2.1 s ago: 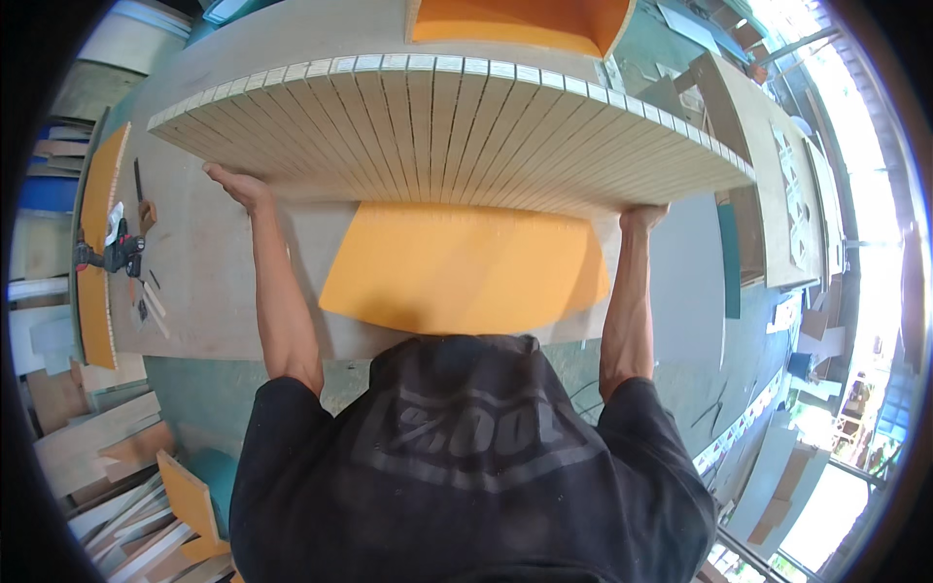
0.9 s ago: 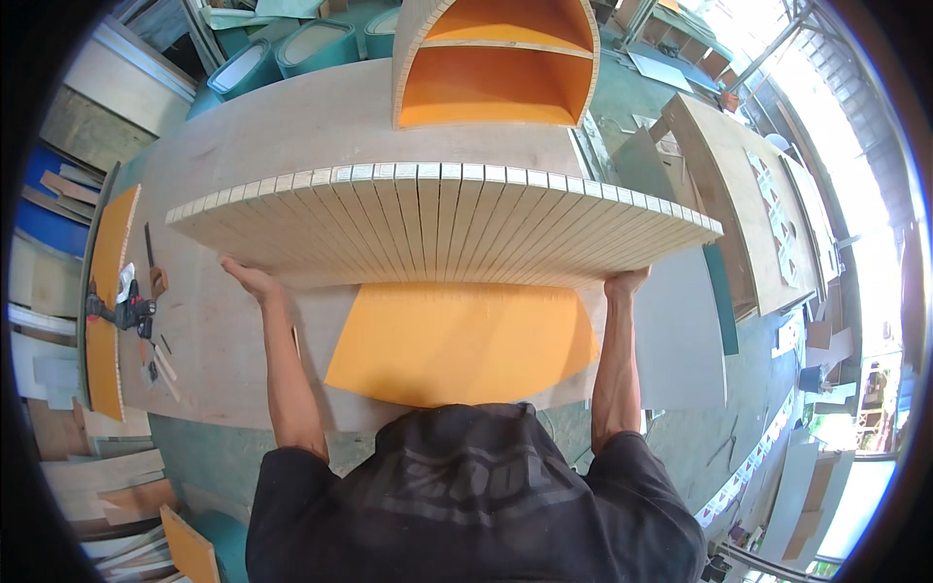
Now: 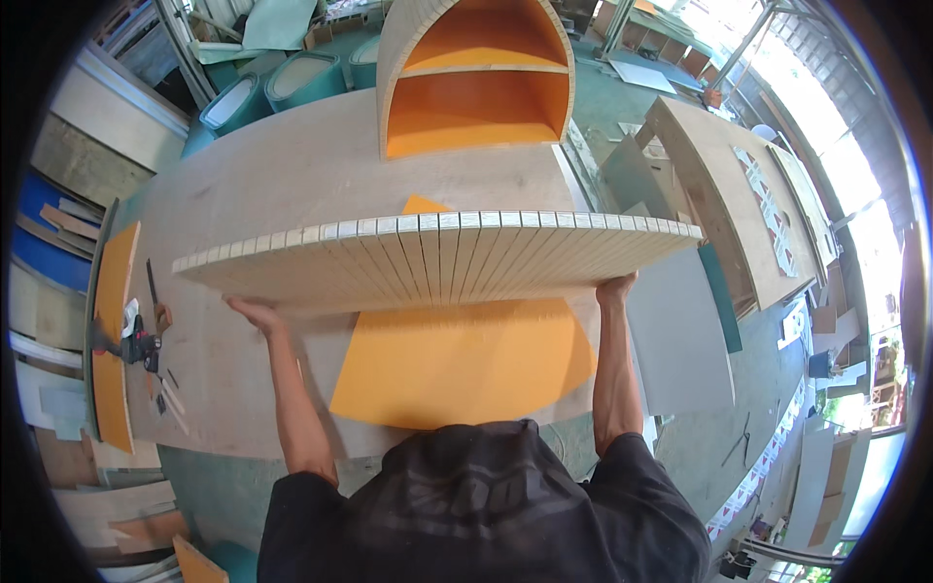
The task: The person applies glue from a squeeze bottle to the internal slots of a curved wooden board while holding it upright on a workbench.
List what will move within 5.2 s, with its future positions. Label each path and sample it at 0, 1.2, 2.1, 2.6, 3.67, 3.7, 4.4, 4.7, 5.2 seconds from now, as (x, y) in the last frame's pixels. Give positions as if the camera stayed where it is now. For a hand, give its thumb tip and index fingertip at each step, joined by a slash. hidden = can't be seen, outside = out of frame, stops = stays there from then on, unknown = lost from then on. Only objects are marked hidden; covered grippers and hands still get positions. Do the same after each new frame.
kerf-cut wooden panel with orange face: (440, 262) (444, 249) (461, 364) (463, 447) (462, 397) (466, 403) (480, 475) stops
left hand: (223, 298)/(229, 275) (226, 283)/(232, 265) (232, 338)/(237, 340) (220, 394)/(228, 396) (226, 379)/(236, 382) (228, 378)/(237, 382) (244, 427)/(253, 421) (238, 419)/(246, 413) (241, 431)/(249, 423)
right hand: (634, 251)/(623, 237) (631, 245)/(620, 230) (698, 289)/(660, 308) (689, 334)/(651, 358) (660, 326)/(632, 352) (663, 328)/(634, 355) (674, 352)/(643, 383) (663, 343)/(638, 376) (657, 327)/(635, 362)

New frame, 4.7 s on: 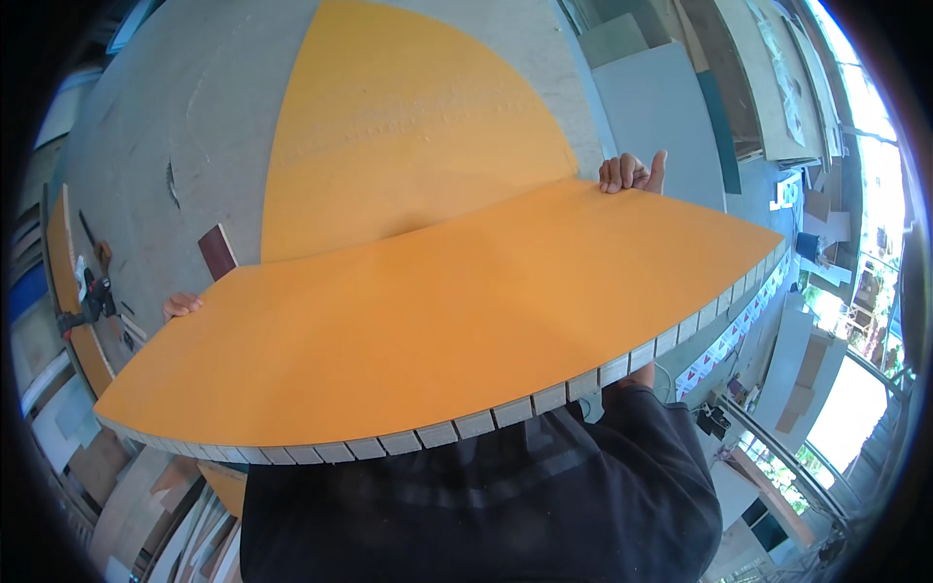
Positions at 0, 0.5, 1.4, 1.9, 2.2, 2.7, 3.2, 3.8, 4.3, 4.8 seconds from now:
kerf-cut wooden panel with orange face: (433, 321) (434, 313) (425, 231) (461, 250) (536, 224) (496, 236) (533, 274) (548, 266) (565, 267) (663, 261)
left hand: (178, 324)/(183, 314) (183, 336)/(188, 323) (120, 468)/(114, 434) (704, 170)/(694, 135) (717, 199)/(709, 185) (705, 216)/(672, 185) (718, 231)/(688, 226) (711, 241)/(684, 226) (735, 228)/(683, 195) (722, 219)/(694, 208)
right hand: (664, 152)/(631, 188) (655, 130)/(627, 169) (644, 145)/(621, 131) (603, 127)/(576, 164) (564, 204)/(555, 170) (549, 193)/(537, 175) (559, 192)/(546, 179) (564, 190)/(562, 165) (563, 184)/(558, 163) (566, 128)/(556, 114)

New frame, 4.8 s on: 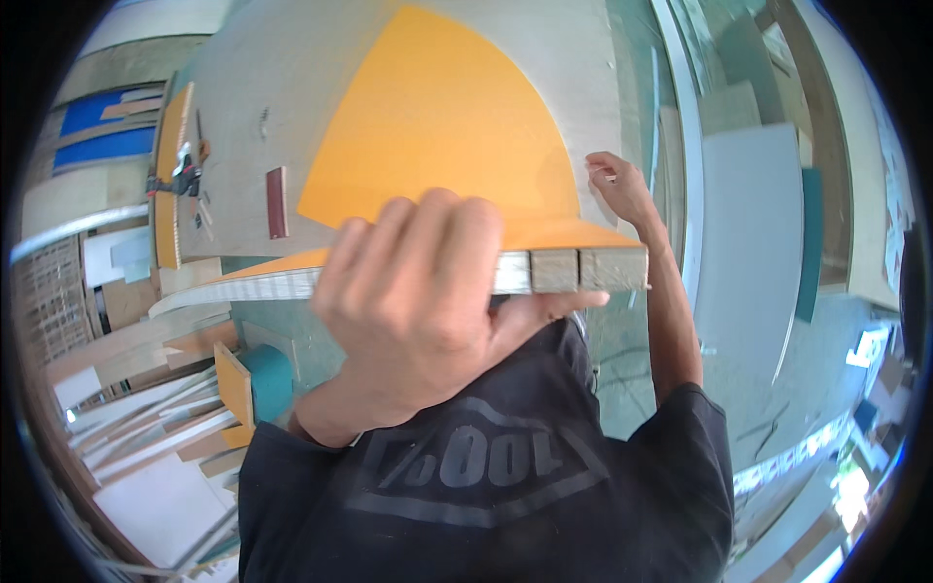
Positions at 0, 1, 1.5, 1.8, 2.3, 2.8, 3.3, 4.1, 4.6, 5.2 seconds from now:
kerf-cut wooden panel with orange face: (313, 273) (302, 283) (308, 286) (320, 284) (310, 266) (309, 234) (352, 227) (331, 194) (367, 261) (278, 340)
orange rounded triangular board: (437, 138) (437, 138) (429, 126) (426, 127) (422, 144) (427, 156) (437, 153) (492, 110) (481, 115) (478, 127)
left hand: (584, 293)/(471, 252) (616, 270)/(518, 223) (612, 292)/(509, 242) (605, 295)/(507, 259) (597, 258)/(499, 261) (579, 252)/(480, 273) (474, 288)/(480, 306) (558, 428)/(478, 334) (193, 175)/(214, 171) (179, 341)/(165, 315)
right hand: (589, 173)/(590, 158) (529, 118)/(524, 107) (538, 136)/(556, 115) (523, 103)/(532, 88) (438, 79)/(437, 62) (373, 81)/(367, 61) (387, 53)/(382, 49) (504, 38)/(510, 11) (537, 324)/(515, 263) (530, 266)/(502, 249)

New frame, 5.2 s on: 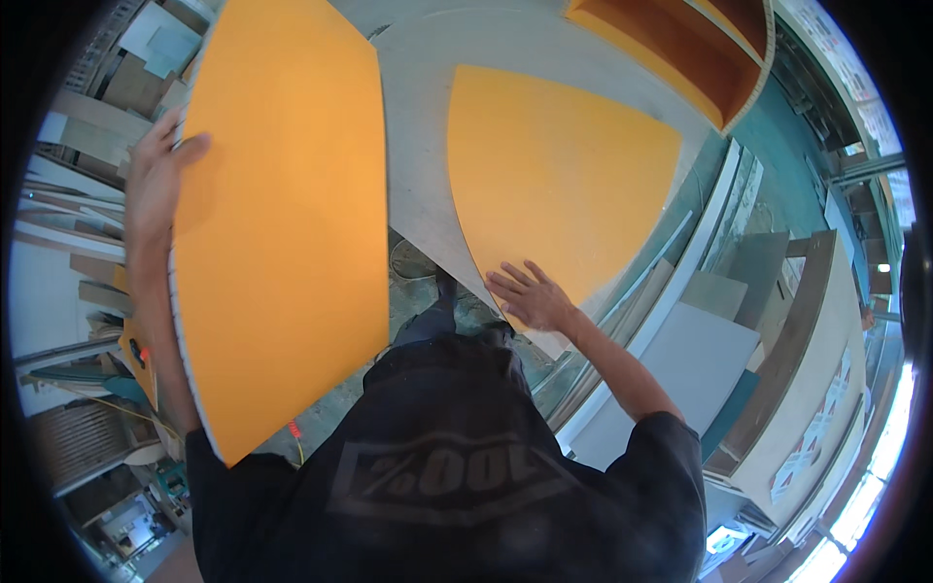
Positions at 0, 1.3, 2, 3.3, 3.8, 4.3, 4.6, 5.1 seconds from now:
kerf-cut wooden panel with orange face: (284, 211) (236, 148) (242, 163) (293, 185) (274, 168) (292, 66) (297, 58) (350, 112)
orange rounded triangular board: (554, 182) (564, 177) (555, 183) (555, 183) (554, 183) (533, 132) (584, 180) (584, 180)
left hand: (203, 135)/(207, 102) (164, 176)/(160, 163) (157, 149)/(158, 130) (181, 122)/(194, 88) (191, 121)/(197, 77) (206, 113)/(212, 74) (233, 75)/(242, 44) (355, 7)/outside
right hand: (502, 308)/(489, 280) (480, 64)/(496, 44) (409, 272)/(395, 243) (597, 351)/(627, 347) (477, 230)/(473, 202) (471, 87)/(478, 71) (506, 87)/(521, 78) (359, 303)/(393, 234)

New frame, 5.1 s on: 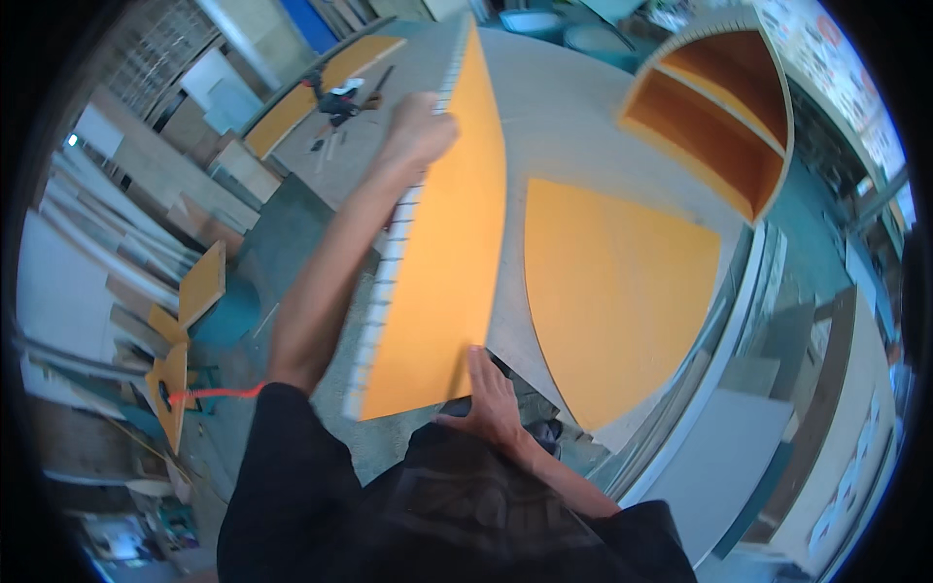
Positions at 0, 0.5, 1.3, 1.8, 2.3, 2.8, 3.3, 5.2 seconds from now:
kerf-cut wooden panel with orange face: (445, 233) (575, 316) (584, 317) (592, 324) (594, 315) (597, 309) (619, 382) (581, 333)
left hand: (450, 128)/(448, 118) (530, 132)/(510, 124) (561, 123)/(533, 93) (571, 136)/(547, 128) (590, 139)/(568, 133) (592, 143)/(567, 136) (692, 449)/(717, 343) (646, 472)/(664, 383)
right hand: (442, 411)/(476, 348) (584, 416)/(587, 394) (586, 414)/(588, 406) (583, 416)/(586, 410) (583, 413)/(585, 406) (585, 414)/(585, 404) (586, 407)/(589, 396) (568, 421)/(583, 405)

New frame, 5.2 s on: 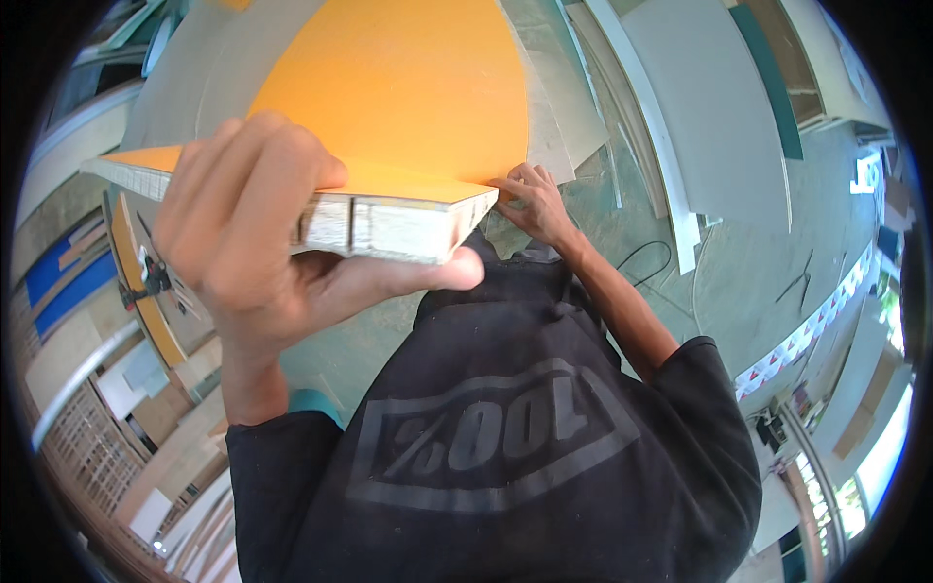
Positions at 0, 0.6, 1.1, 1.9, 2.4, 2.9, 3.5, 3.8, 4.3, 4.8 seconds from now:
kerf-cut wooden panel with orange face: (343, 182) (337, 233) (335, 232) (339, 233) (337, 229) stops
left hand: (486, 294)/(319, 192) (461, 383)/(332, 260) (467, 395)/(339, 259) (467, 395)/(346, 260) (468, 384)/(341, 255) (477, 371)/(342, 269) (470, 365)/(339, 272) (470, 375)/(340, 274) (478, 357)/(339, 268) (475, 328)/(371, 287)
right hand: (502, 207)/(492, 182) (506, 206)/(505, 188) (508, 208)/(507, 191) (509, 207)/(512, 183) (510, 207)/(509, 190) (509, 207)/(505, 191) (511, 209)/(522, 187) (507, 205)/(521, 188) (510, 204)/(515, 189) (512, 208)/(512, 184)

